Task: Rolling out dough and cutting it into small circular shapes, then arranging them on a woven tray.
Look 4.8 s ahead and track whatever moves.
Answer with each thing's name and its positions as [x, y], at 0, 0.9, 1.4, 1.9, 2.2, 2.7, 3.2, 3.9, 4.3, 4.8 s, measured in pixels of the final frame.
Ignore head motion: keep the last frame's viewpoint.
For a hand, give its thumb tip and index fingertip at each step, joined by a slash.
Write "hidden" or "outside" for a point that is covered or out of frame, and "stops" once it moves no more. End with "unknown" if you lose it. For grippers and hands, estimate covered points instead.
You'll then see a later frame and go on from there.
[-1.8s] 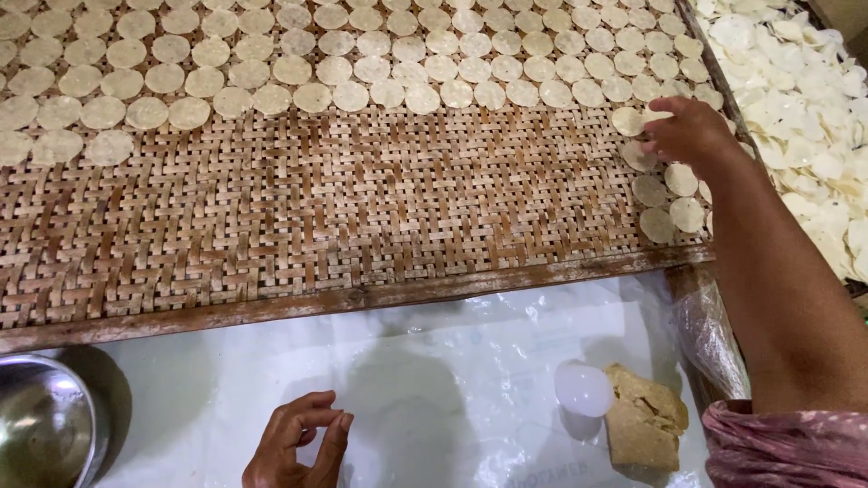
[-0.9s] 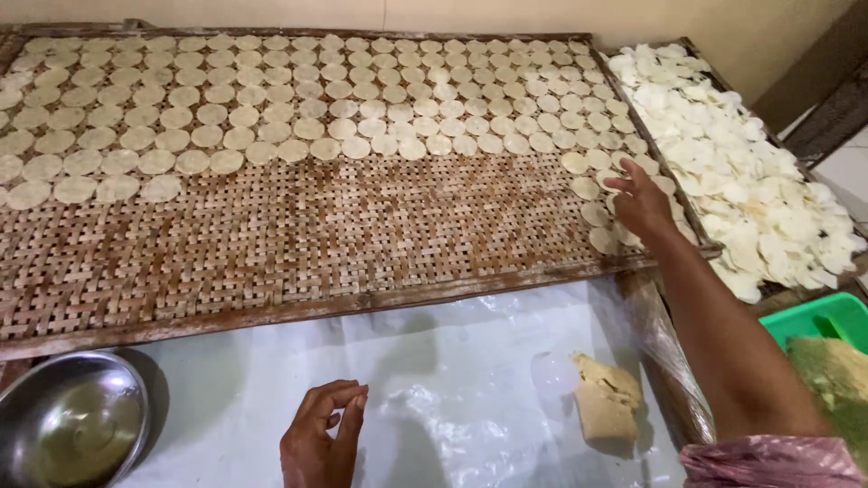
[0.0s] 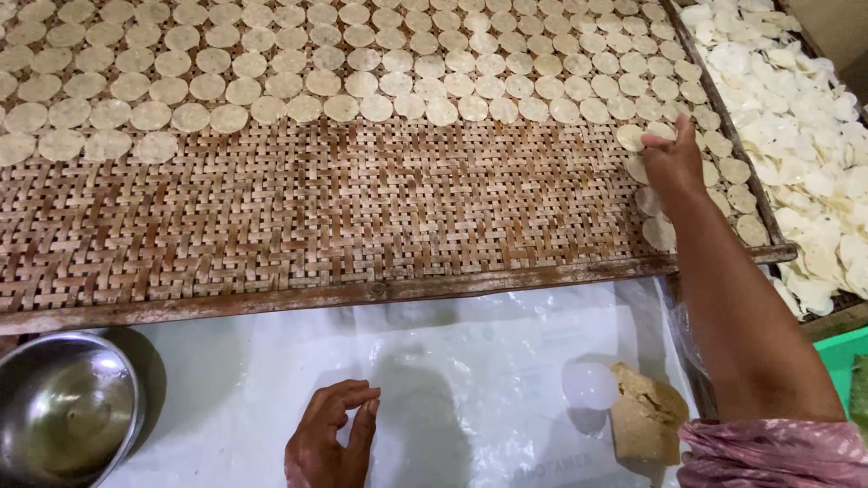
small lump of yellow dough: [647, 418] [647, 418] [647, 418] [647, 418] [647, 418] [647, 418] [647, 418] [647, 418] [647, 418] [635, 395]
left hand: [376, 409]/[376, 405] [377, 411]/[377, 408] [374, 411]/[376, 408] [376, 411]/[374, 407] [376, 411]/[374, 407] [376, 409]/[373, 406] [376, 409]/[374, 406] [401, 405]/[386, 408] [372, 414]/[380, 412] [360, 451]/[368, 418]
right hand: [650, 153]/[683, 117] [648, 142]/[686, 114] [653, 116]/[684, 101] [657, 139]/[687, 119] [656, 147]/[680, 118] [649, 140]/[678, 112] [661, 155]/[676, 123] [681, 198]/[681, 185] [697, 358]/[684, 346] [645, 405]/[679, 362]

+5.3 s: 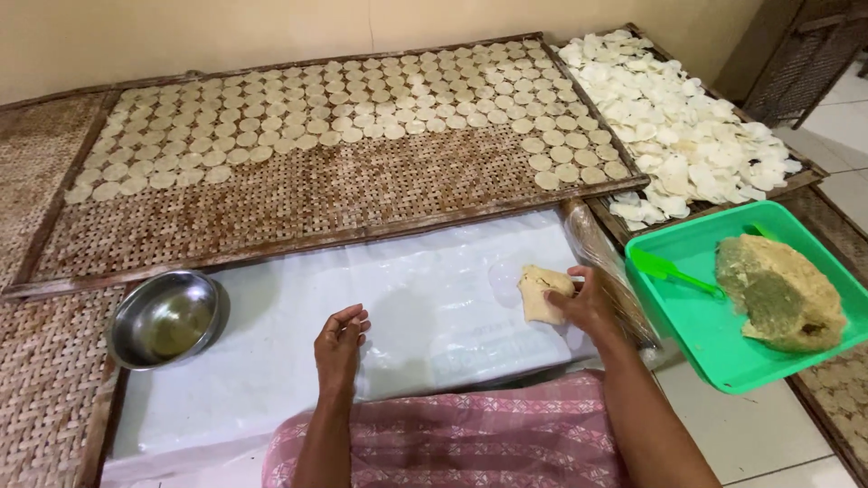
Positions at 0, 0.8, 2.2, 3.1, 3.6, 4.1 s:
small lump of yellow dough: [545, 294] [451, 304] [423, 323] [410, 333] stops
plastic-wrapped wooden rolling pin: [610, 275] [610, 275] [596, 267] [456, 273] [406, 331] [400, 305]
left hand: [356, 323]/[359, 308] [418, 325]/[420, 311] [445, 328]/[426, 291] [329, 298]/[321, 270] [392, 334]/[374, 294] [380, 283]/[370, 252]
right hand: [550, 294]/[573, 272] [469, 302]/[468, 282] [583, 283]/[600, 253] [492, 321]/[484, 261] [415, 342]/[411, 295] [419, 288]/[419, 278]

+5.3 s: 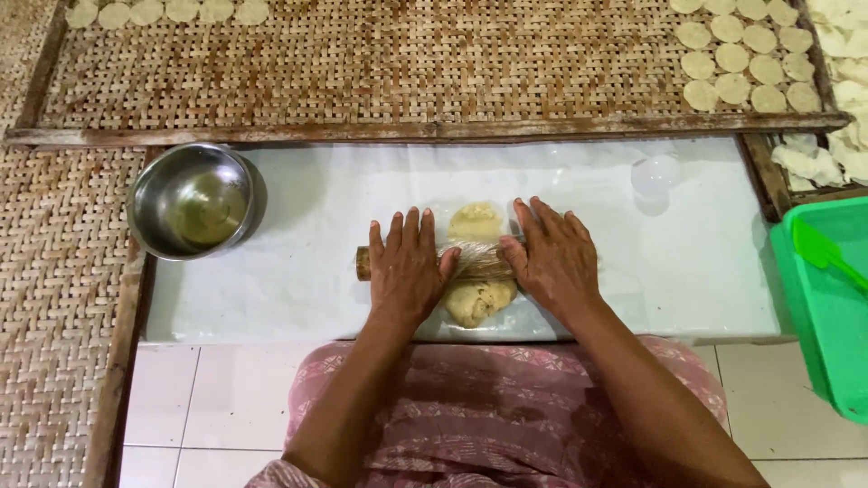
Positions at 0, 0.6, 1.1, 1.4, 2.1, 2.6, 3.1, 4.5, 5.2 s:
plastic-wrapped wooden rolling pin: [477, 262] [477, 266] [470, 189] [476, 221] [476, 287] [477, 292] [470, 268] [473, 241] [479, 248]
left hand: [455, 250]/[424, 214] [459, 267]/[434, 213] [460, 141]/[438, 92] [460, 210]/[438, 162] [432, 307]/[445, 256] [431, 303]/[442, 259] [454, 288]/[445, 227] [431, 216]/[419, 169] [431, 273]/[431, 231]
right hand: [504, 239]/[520, 202] [506, 249]/[520, 209] [499, 135]/[505, 106] [497, 202]/[504, 163] [535, 323]/[519, 268] [503, 309]/[513, 260] [512, 254]/[504, 222] [502, 218]/[505, 192] [519, 273]/[514, 227]

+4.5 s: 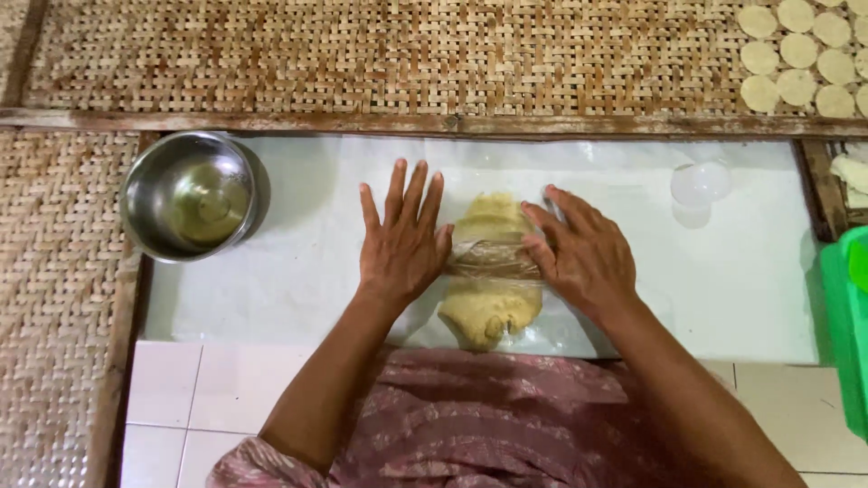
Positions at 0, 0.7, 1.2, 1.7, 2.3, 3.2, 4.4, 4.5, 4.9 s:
plastic-wrapped wooden rolling pin: [494, 260] [499, 268] [496, 225] [495, 200] [495, 237] [495, 277] [506, 310] [505, 316] [496, 293]
left hand: [448, 230]/[437, 178] [445, 290]/[448, 247] [468, 211]/[461, 152] [467, 140]/[455, 91] [451, 223]/[433, 175] [457, 220]/[440, 165] [459, 278]/[439, 231] [458, 289]/[437, 239] [448, 258]/[436, 210]
right hand: [527, 239]/[531, 207] [541, 298]/[539, 247] [533, 205]/[532, 158] [531, 150]/[533, 105] [544, 219]/[533, 177] [538, 223]/[540, 183] [551, 287]/[559, 238] [548, 298]/[561, 247] [533, 268]/[546, 224]

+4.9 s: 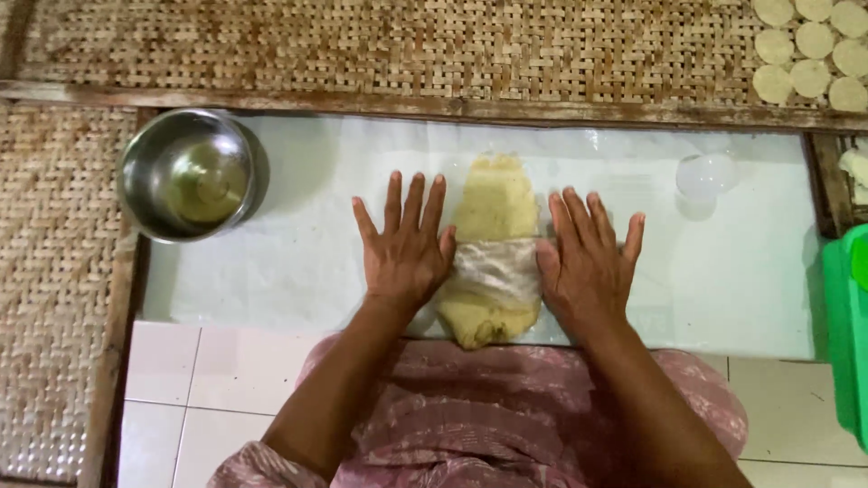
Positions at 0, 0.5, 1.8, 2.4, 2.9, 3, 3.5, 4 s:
plastic-wrapped wooden rolling pin: [498, 264] [495, 181] [458, 229] [484, 244] [487, 264] [484, 261] [478, 284] [475, 252]
left hand: [450, 226]/[439, 175] [425, 106]/[447, 63] [477, 267]/[486, 236] [444, 261]/[452, 222] [466, 271]/[465, 241] [465, 284]/[458, 238] [479, 296]/[448, 264] [460, 225]/[476, 174]
right hand: [538, 239]/[553, 193] [532, 116]/[541, 77] [492, 326]/[473, 300] [546, 259]/[551, 221] [551, 297]/[557, 256] [539, 294]/[556, 248] [509, 316]/[529, 267] [527, 230]/[536, 229]

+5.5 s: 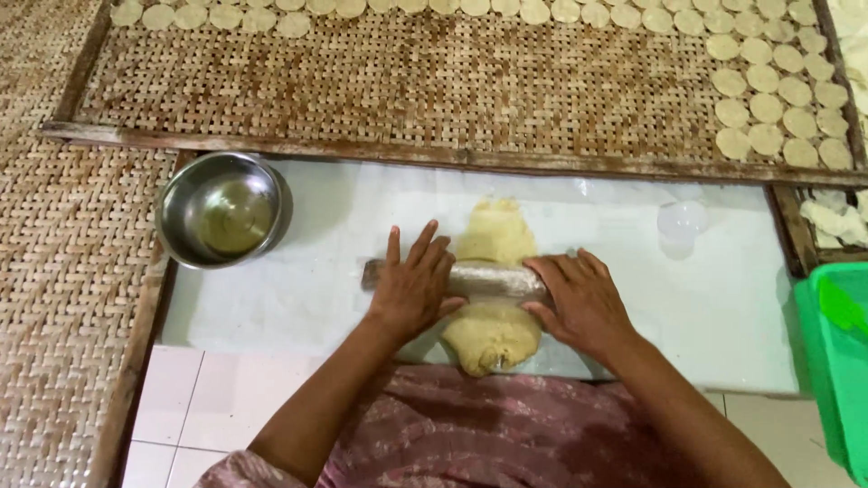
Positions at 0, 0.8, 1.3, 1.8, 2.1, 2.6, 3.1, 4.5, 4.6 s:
plastic-wrapped wooden rolling pin: [486, 279] [475, 223] [478, 209] [480, 235] [481, 248] [480, 264] [489, 276] [484, 265] [484, 259]
left hand: [463, 305]/[444, 259] [454, 182]/[454, 132] [450, 145]/[450, 106] [471, 202]/[454, 155] [469, 230]/[450, 192] [472, 263]/[448, 234] [450, 298]/[453, 250] [469, 228]/[455, 184] [468, 216]/[456, 173]
right hand: [527, 305]/[528, 260] [515, 182]/[516, 154] [507, 157]/[508, 133] [514, 202]/[516, 170] [523, 227]/[521, 195] [524, 259]/[533, 218] [536, 299]/[535, 254] [529, 230]/[525, 217] [530, 219]/[529, 211]

